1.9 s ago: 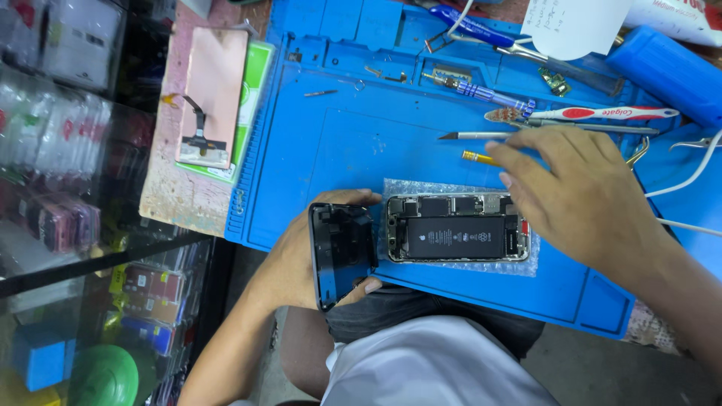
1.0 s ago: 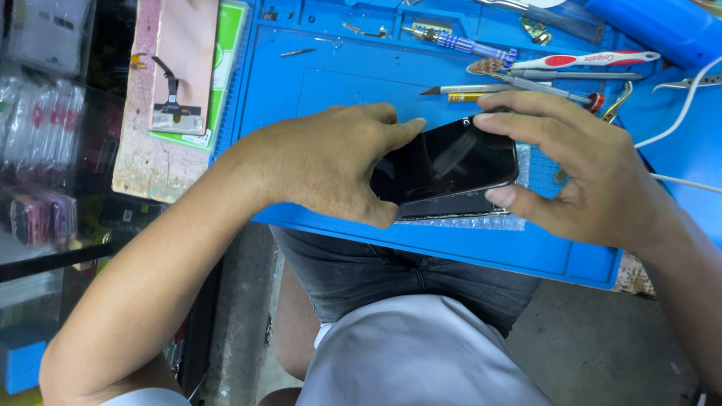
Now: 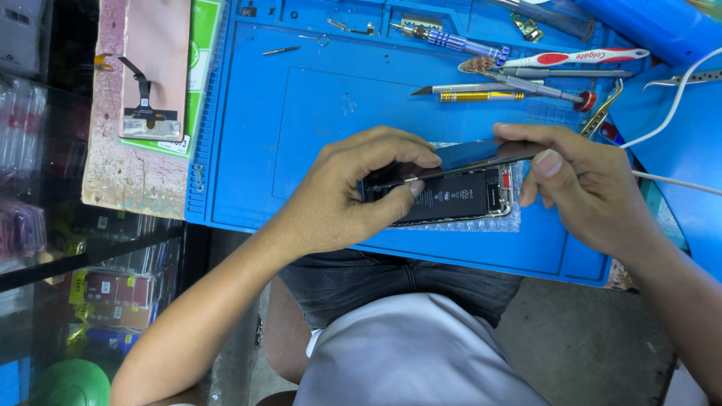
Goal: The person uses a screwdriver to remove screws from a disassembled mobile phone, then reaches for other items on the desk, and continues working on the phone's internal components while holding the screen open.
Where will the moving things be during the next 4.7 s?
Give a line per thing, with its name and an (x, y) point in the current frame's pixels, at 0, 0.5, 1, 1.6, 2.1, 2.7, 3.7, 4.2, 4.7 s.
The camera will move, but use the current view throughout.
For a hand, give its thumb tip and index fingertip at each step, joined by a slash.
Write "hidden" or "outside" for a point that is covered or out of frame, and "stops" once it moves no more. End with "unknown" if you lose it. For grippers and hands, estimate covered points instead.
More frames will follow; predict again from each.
black phone screen assembly: (453, 165) (449, 162) (440, 155) (441, 152) (438, 152) (438, 152) (434, 152) stops
left hand: (410, 192)/(430, 161) (417, 184)/(428, 159) (413, 170)/(420, 152) (413, 168)/(420, 151) (410, 169)/(419, 151) (410, 167)/(418, 154) (408, 170)/(418, 152) stops
right hand: (538, 153)/(506, 131) (532, 193)/(538, 163) (449, 214)/(440, 172) (445, 218)/(438, 169) (441, 220)/(427, 175) (429, 209)/(428, 172) (454, 207)/(427, 174) (447, 206)/(428, 176) (452, 200)/(424, 175)

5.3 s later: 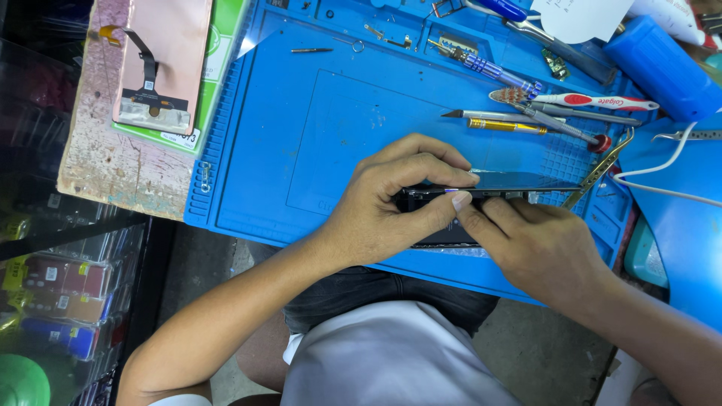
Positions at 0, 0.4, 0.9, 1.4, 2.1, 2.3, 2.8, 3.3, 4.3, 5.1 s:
right hand: (490, 227)/(464, 200) (473, 223)/(466, 197) (474, 223)/(460, 200) (479, 226)/(458, 199) (485, 226)/(461, 198) (484, 223)/(463, 198) (479, 229)/(459, 200) (485, 229)/(460, 199) (493, 230)/(494, 200) (492, 237)/(486, 208)

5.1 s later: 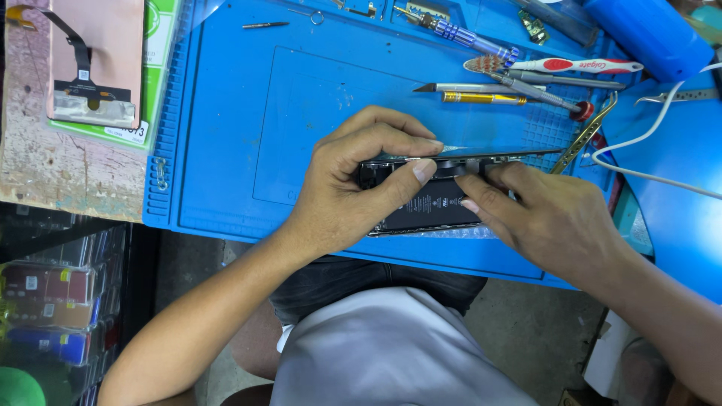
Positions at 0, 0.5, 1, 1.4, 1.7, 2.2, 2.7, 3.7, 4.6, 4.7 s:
black phone screen assembly: (460, 158) (458, 156) (457, 155) (453, 155) (452, 155) (451, 151) (452, 149) (443, 162) (434, 159) (437, 157)
left hand: (426, 170)/(432, 154) (425, 168)/(429, 154) (424, 167)/(431, 150) (422, 168)/(426, 152) (421, 169)/(424, 159) (414, 164)/(416, 156) (417, 163)/(419, 154) (413, 165)/(409, 165) stops
right hand: (473, 214)/(465, 184) (479, 208)/(469, 180) (478, 211)/(465, 182) (480, 211)/(462, 185) (473, 204)/(461, 182) (486, 198)/(469, 178) (480, 175)/(492, 185) (467, 177)/(496, 195) stops

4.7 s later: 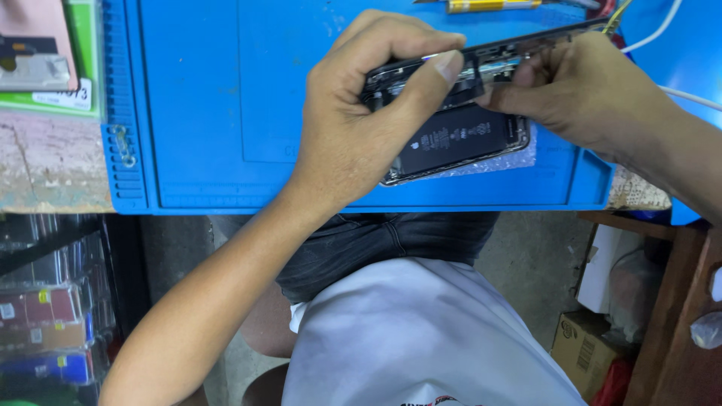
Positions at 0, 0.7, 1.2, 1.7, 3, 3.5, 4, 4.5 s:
black phone screen assembly: (483, 55) (489, 52) (480, 58) (477, 58) (498, 29) (492, 9) (484, 25) (491, 25)
left hand: (453, 68)/(447, 66) (445, 60)/(443, 58) (447, 70)/(442, 68) (437, 59)/(439, 54) (442, 36)/(445, 23) (440, 32)/(441, 13) (428, 65)/(428, 36) (433, 68)/(436, 35)
right hand: (488, 102)/(527, 116) (508, 130)/(488, 112) (498, 135)/(482, 110) (488, 182)/(502, 101) (510, 156)/(515, 104) (505, 121)/(492, 86) (502, 119)/(487, 76) (498, 135)/(494, 102)

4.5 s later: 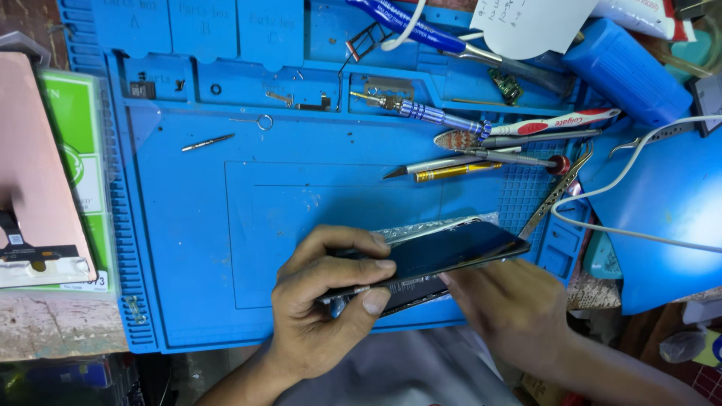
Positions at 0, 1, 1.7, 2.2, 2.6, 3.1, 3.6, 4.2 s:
black phone screen assembly: (429, 259) (423, 272) (417, 270) (417, 273) (416, 276) (416, 278) (416, 282) (430, 275)
left hand: (383, 292)/(385, 269) (391, 276)/(390, 269) (389, 278)/(388, 270) (390, 279)/(389, 272) (389, 284)/(388, 274) (387, 283)/(387, 275) (390, 286)/(390, 279) (411, 295)/(412, 277)
right hand: (454, 283)/(450, 261) (455, 245)/(473, 250) (453, 244)/(471, 247) (451, 244)/(464, 247) (452, 243)/(468, 248) (453, 244)/(462, 247) (452, 243)/(467, 250) (512, 280)/(493, 239)

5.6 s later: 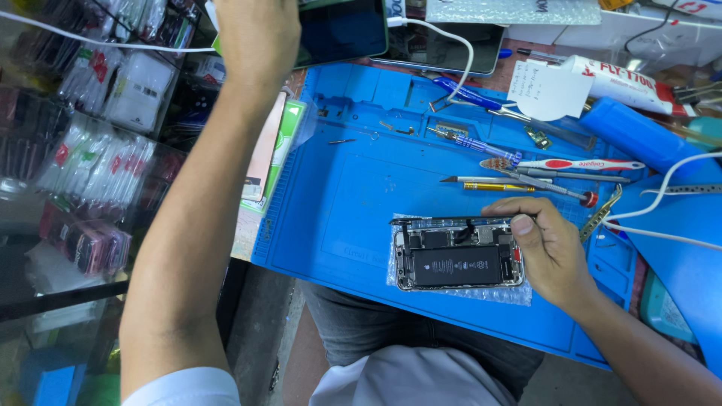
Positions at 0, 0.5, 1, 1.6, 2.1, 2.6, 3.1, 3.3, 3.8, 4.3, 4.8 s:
black phone screen assembly: (460, 221) (462, 218) (460, 218) (457, 219) (453, 205) (457, 210) (436, 207) stops
white plastic basket of tools: hidden hidden hidden (329, 48) (437, 136) (433, 156) (410, 163) stops
right hand: (518, 220)/(501, 209) (516, 220)/(500, 207) (517, 217)/(500, 206) (514, 217)/(499, 206) (510, 202)/(497, 195) (522, 207)/(526, 177) (478, 262)/(458, 240) (476, 258)/(457, 239) (474, 256)/(454, 235) (484, 264)/(470, 241) (468, 248)/(488, 256)

